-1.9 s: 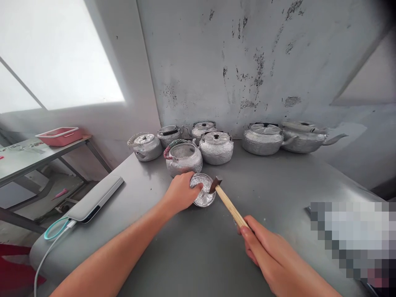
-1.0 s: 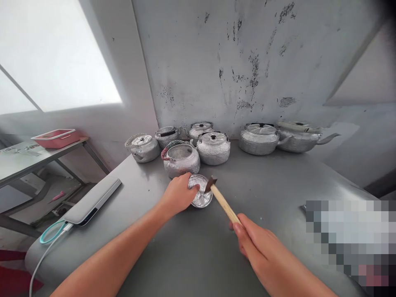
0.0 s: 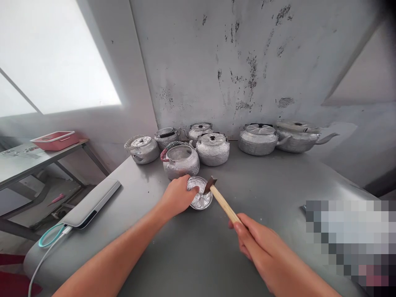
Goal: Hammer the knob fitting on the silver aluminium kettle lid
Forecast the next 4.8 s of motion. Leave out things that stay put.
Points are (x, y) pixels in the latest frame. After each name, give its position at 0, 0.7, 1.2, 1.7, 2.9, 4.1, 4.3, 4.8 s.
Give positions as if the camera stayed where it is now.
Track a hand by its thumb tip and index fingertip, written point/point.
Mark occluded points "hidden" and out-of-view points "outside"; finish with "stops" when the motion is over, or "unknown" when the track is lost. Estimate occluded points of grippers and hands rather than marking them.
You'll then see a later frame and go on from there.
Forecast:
round silver aluminium kettle lid: (199, 193) (200, 193) (201, 193) (200, 191) (199, 194) (204, 194) (206, 192) (208, 192)
small wooden-handled hammer: (235, 220) (236, 221) (241, 218) (237, 222) (234, 223) (253, 214) (256, 221) (240, 223)
left hand: (196, 186)/(191, 189) (196, 186)/(191, 189) (198, 185)/(194, 188) (209, 201)/(197, 176) (210, 212)/(194, 182) (209, 215)/(207, 176) (211, 214)/(211, 175) (209, 211)/(212, 177)
right hand: (239, 224)/(239, 244) (238, 220)/(242, 245) (245, 223)/(250, 249) (238, 225)/(240, 247) (236, 227)/(239, 247) (252, 208)/(253, 232) (247, 212)/(261, 244) (244, 219)/(251, 247)

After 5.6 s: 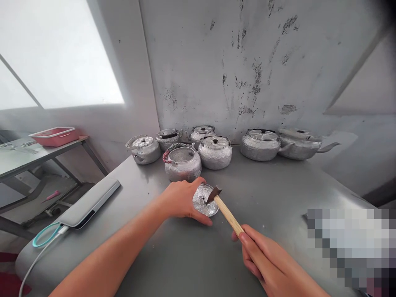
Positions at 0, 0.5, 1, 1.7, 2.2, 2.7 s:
right hand: (242, 232)/(241, 253) (239, 234)/(251, 263) (241, 236)/(246, 261) (240, 234)/(252, 264) stops

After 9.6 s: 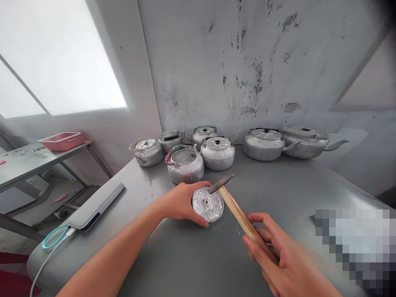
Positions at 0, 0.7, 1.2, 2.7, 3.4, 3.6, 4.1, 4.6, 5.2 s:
small wooden-handled hammer: (249, 229) (240, 237) (239, 234) (234, 229) (234, 231) (235, 230) (236, 226) (234, 229) (244, 219)
left hand: (210, 228)/(210, 183) (209, 228)/(212, 188) (209, 228)/(208, 186) (205, 227)/(208, 187) (206, 227)/(207, 187) (205, 227)/(207, 188) (205, 226)/(208, 192) (205, 226)/(208, 194) (209, 209)/(204, 186)
right hand: (244, 230)/(245, 228) (238, 237)/(236, 233) (235, 241)/(229, 232) (229, 234)/(242, 254) (232, 226)/(239, 249) (235, 230)/(239, 249) (235, 232)/(241, 254) (234, 234)/(242, 256) (238, 222)/(248, 243)

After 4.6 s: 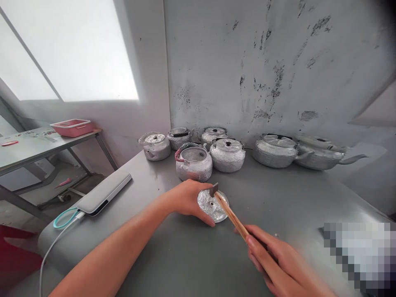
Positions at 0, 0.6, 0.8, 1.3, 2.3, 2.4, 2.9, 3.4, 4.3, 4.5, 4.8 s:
round silver aluminium kettle lid: (213, 205) (214, 205) (214, 206) (218, 210) (227, 212) (227, 214) (230, 219) (233, 217) (237, 223) stops
small wooden-handled hammer: (244, 232) (254, 223) (257, 225) (263, 225) (271, 237) (272, 237) (273, 236) (275, 235) (273, 238) stops
left hand: (213, 225)/(216, 194) (218, 210)/(213, 186) (212, 202)/(210, 191) (218, 209)/(210, 194) (229, 214)/(228, 203) (230, 216)/(230, 204) (232, 213)/(238, 210) (230, 219)/(238, 207) (230, 224)/(237, 218) stops
right hand: (244, 237)/(250, 259) (249, 225)/(257, 247) (249, 223)/(260, 245) (251, 222)/(253, 233) (245, 226)/(247, 227) (247, 224)/(249, 226) (249, 225)/(250, 224) (254, 223)/(253, 223) (252, 226)/(252, 226) (253, 225)/(254, 226) (253, 222)/(253, 217)

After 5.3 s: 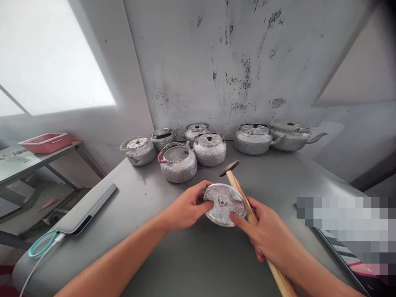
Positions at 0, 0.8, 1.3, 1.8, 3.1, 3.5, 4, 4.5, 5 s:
round silver aluminium kettle lid: (224, 205) (223, 208) (223, 210) (225, 204) (227, 219) (227, 221) (229, 219) (228, 222) (228, 224)
small wooden-handled hammer: (255, 224) (255, 221) (256, 219) (258, 221) (259, 219) (258, 218) (263, 217) stops
left hand: (219, 205)/(225, 192) (216, 221)/(213, 221) (219, 225)/(219, 226) (222, 211)/(225, 204) (219, 202)/(227, 197) (219, 204)/(225, 204) (221, 203)/(228, 197) (221, 204)/(230, 195) (221, 204)/(230, 198)
right hand: (230, 211)/(233, 211) (231, 209)/(232, 211) (229, 211)/(232, 203) (232, 210)/(235, 208) (233, 207)/(238, 208) (232, 209)/(235, 207) (236, 206)/(240, 203) (239, 207)/(241, 207) (237, 204)/(238, 201)

